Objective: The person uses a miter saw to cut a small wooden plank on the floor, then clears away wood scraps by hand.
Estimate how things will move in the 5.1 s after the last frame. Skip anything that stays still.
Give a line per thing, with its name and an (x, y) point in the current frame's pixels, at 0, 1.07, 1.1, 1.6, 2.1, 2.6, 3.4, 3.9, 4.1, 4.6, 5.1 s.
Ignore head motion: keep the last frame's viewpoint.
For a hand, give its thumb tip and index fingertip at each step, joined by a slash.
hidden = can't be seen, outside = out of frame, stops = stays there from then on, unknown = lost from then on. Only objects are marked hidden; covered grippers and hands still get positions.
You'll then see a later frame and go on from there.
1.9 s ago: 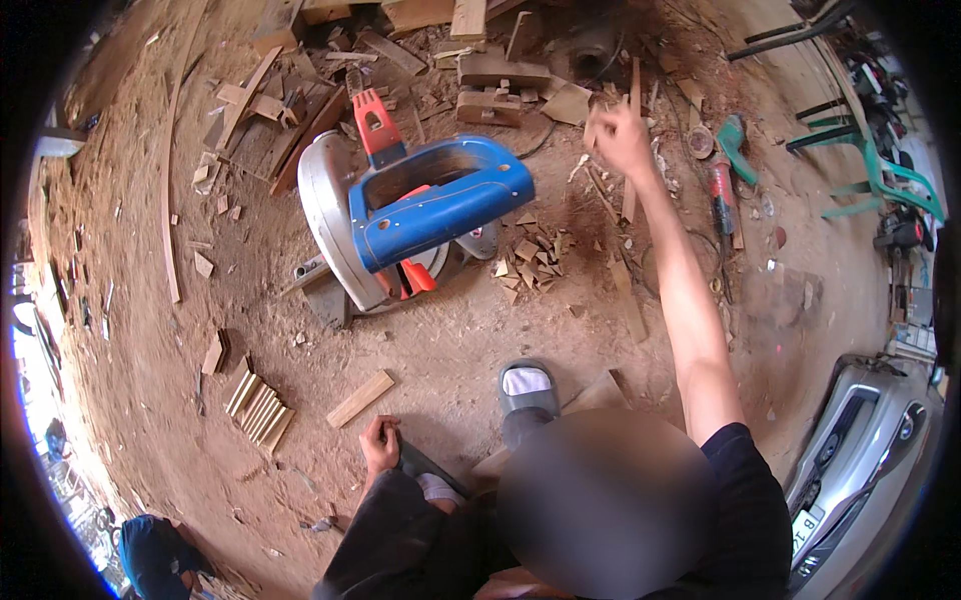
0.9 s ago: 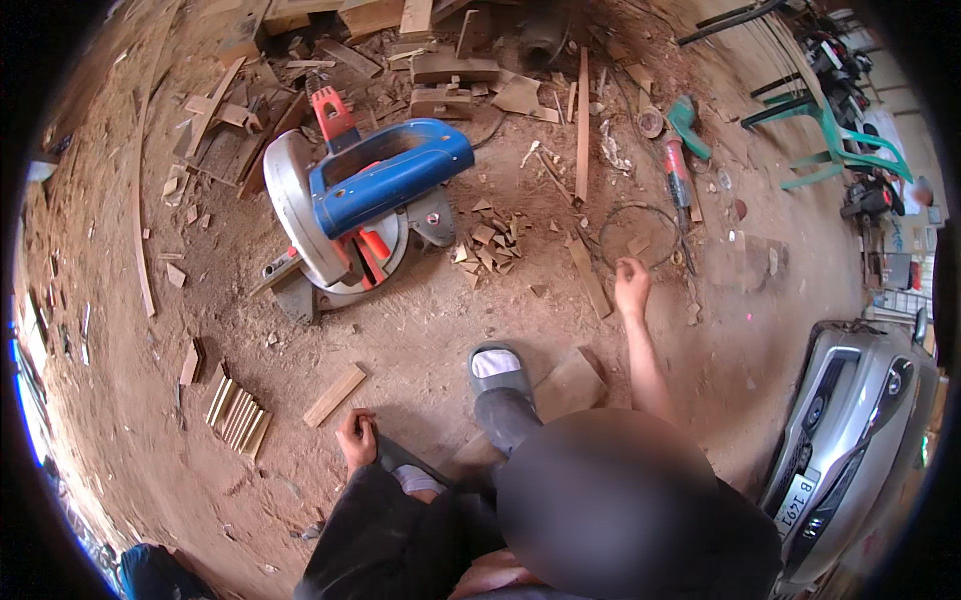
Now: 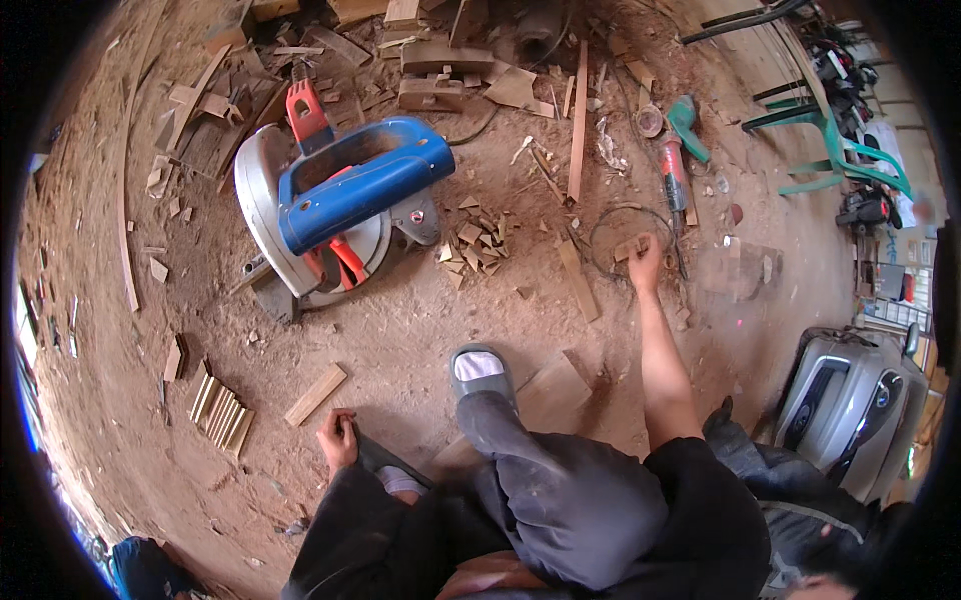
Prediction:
small wooden block: (631, 247) (650, 87) (645, 94) (504, 221) (510, 218) (533, 249) (571, 139) (670, 82) (720, 58) (456, 207) (456, 207)
right hand: (625, 248)/(640, 233) (587, 220)/(605, 179) (575, 243)/(596, 201) (540, 196)/(541, 181) (514, 226)/(516, 205) (533, 242)/(537, 230) (533, 139)/(565, 101) (568, 108)/(574, 91) (576, 210)/(611, 164) (530, 155)/(537, 128) (446, 203)/(445, 197)

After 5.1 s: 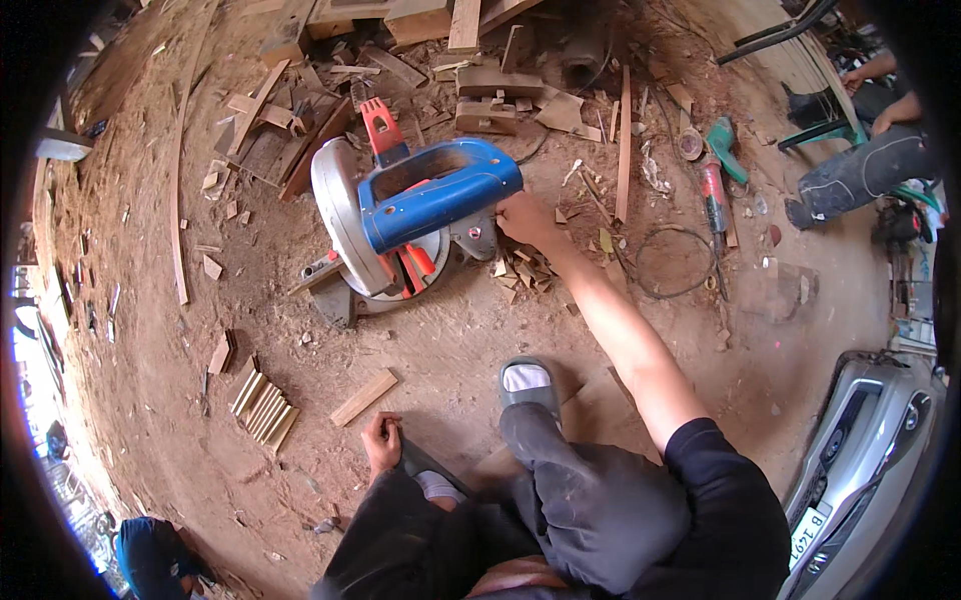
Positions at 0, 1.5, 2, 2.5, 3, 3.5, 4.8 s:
small wooden block: (531, 217) (531, 217) (549, 227) (557, 231) (688, 78) (518, 204) (675, 59)
right hand: (501, 221)/(499, 215) (568, 195)/(569, 172) (492, 199)/(488, 183) (561, 225)/(575, 239) (601, 261)/(612, 231) (551, 200)/(551, 185) (608, 232)/(613, 201)

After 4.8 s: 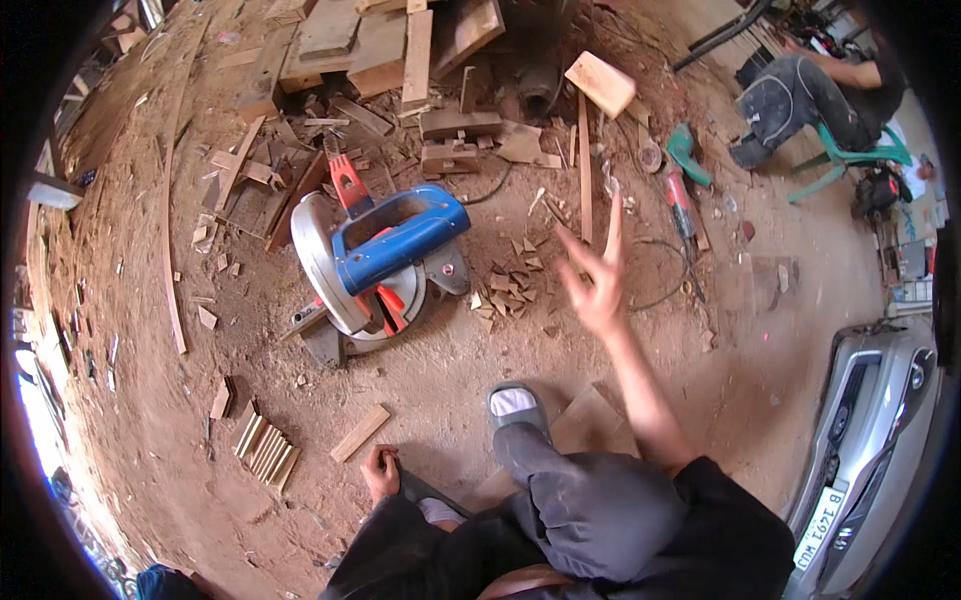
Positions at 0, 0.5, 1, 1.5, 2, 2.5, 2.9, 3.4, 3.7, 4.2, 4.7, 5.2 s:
small wooden block: (601, 82) (483, 217) (488, 213) (528, 187) (615, 134) (524, 298) (636, 41) (550, 125) (543, 259) (730, 348) (466, 528) (617, 308)
right hand: (559, 255)/(559, 226) (518, 226)/(524, 192) (485, 219)/(484, 217) (492, 232)/(494, 231) (568, 262)/(582, 214) (517, 302)/(524, 293) (556, 183)/(562, 127) (547, 161)/(542, 125) (535, 255)/(542, 261) (670, 396)/(705, 285) (434, 519)/(463, 546) (620, 283)/(609, 286)

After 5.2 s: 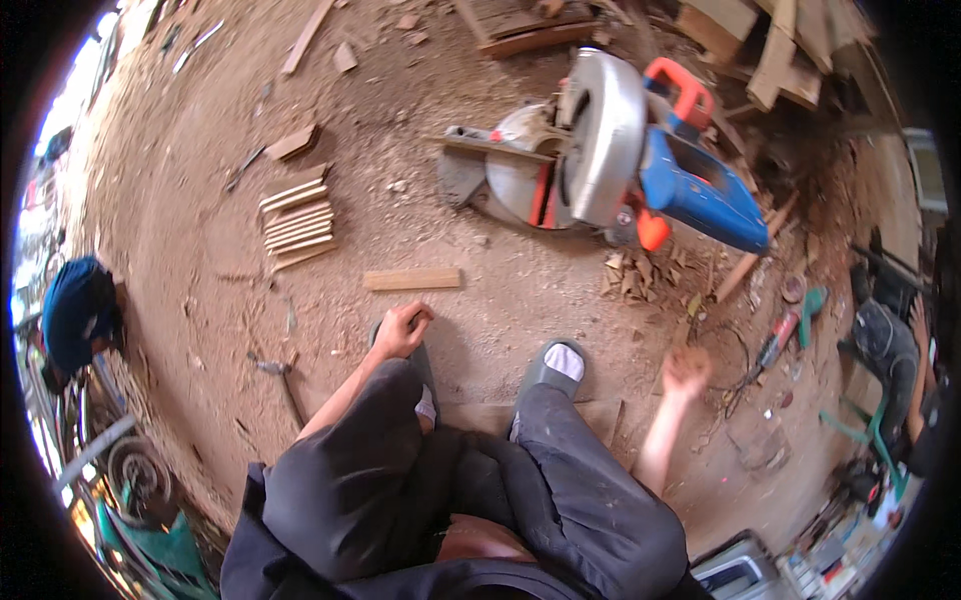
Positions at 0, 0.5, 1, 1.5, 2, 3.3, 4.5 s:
small wooden block: (688, 364) (723, 312) (746, 346) (640, 375) hidden hidden hidden
short flat wooden plank: (411, 279) (411, 279) (411, 279) (423, 280) (421, 283) (478, 263) (523, 183)
left hand: (426, 319)/(429, 317) (431, 316)/(436, 310) (377, 296)/(377, 281) (399, 295)/(394, 270) (402, 300)/(403, 275) (451, 261)/(477, 240) (520, 204)/(528, 176)
right hand: (704, 349)/(697, 344) (753, 332)/(744, 304) (778, 370)/(783, 331) (675, 372)/(660, 349) unknown

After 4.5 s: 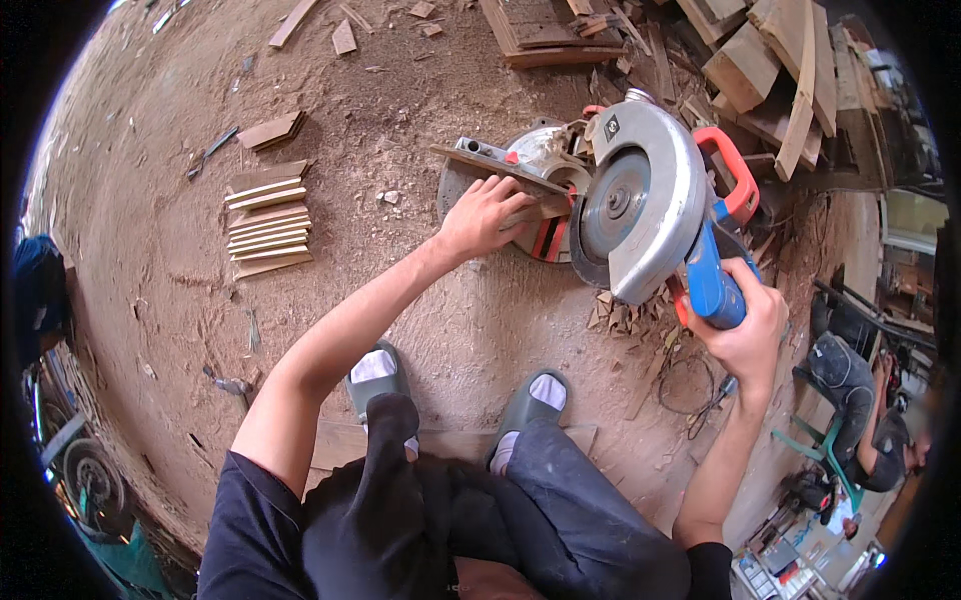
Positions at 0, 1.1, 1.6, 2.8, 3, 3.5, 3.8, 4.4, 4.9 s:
blue and silver miter saw: (661, 206) (621, 222) (620, 222) (621, 224) (621, 224) (623, 225) (617, 225) (618, 225) (609, 229)
right hand: (685, 308)/(715, 272) (625, 329)/(639, 307) (625, 329)/(637, 308) (626, 328)/(640, 309) (628, 327)/(640, 311) (628, 328)/(640, 311) (623, 329)/(635, 312) (630, 329)/(640, 320) (611, 330)/(627, 319)

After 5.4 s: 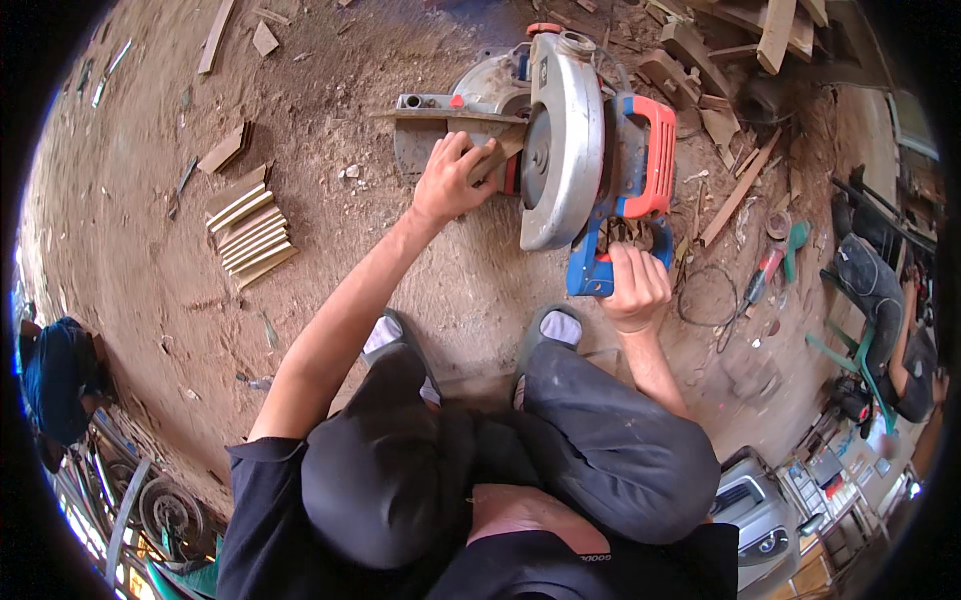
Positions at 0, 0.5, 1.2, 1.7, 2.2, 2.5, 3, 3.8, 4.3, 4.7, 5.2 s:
short flat wooden plank: (491, 159) (488, 155) (491, 153) (488, 156) (478, 178) (467, 173) (480, 148) (499, 151) stops
blue and silver miter saw: (580, 150) (576, 149) (575, 148) (575, 144) (617, 113) (612, 113) (617, 111) (615, 115) (600, 137) (595, 139) (590, 142)
left hand: (491, 174)/(495, 142) (479, 171)/(470, 153) (462, 161)/(464, 155) (481, 168)/(478, 141) (481, 188)/(478, 168) (480, 202)/(478, 188) (468, 177)/(465, 144) (486, 176)/(480, 147) (492, 171)/(488, 138) stops
right hand: (603, 257)/(616, 244) (604, 258)/(613, 246) (601, 255)/(607, 243) (602, 252)/(606, 238) (680, 202)/(698, 164) (676, 202)/(696, 167) (681, 203)/(701, 167) (677, 214)/(694, 180) (638, 250)/(647, 230) (637, 248)/(636, 230) (635, 249)/(633, 232)

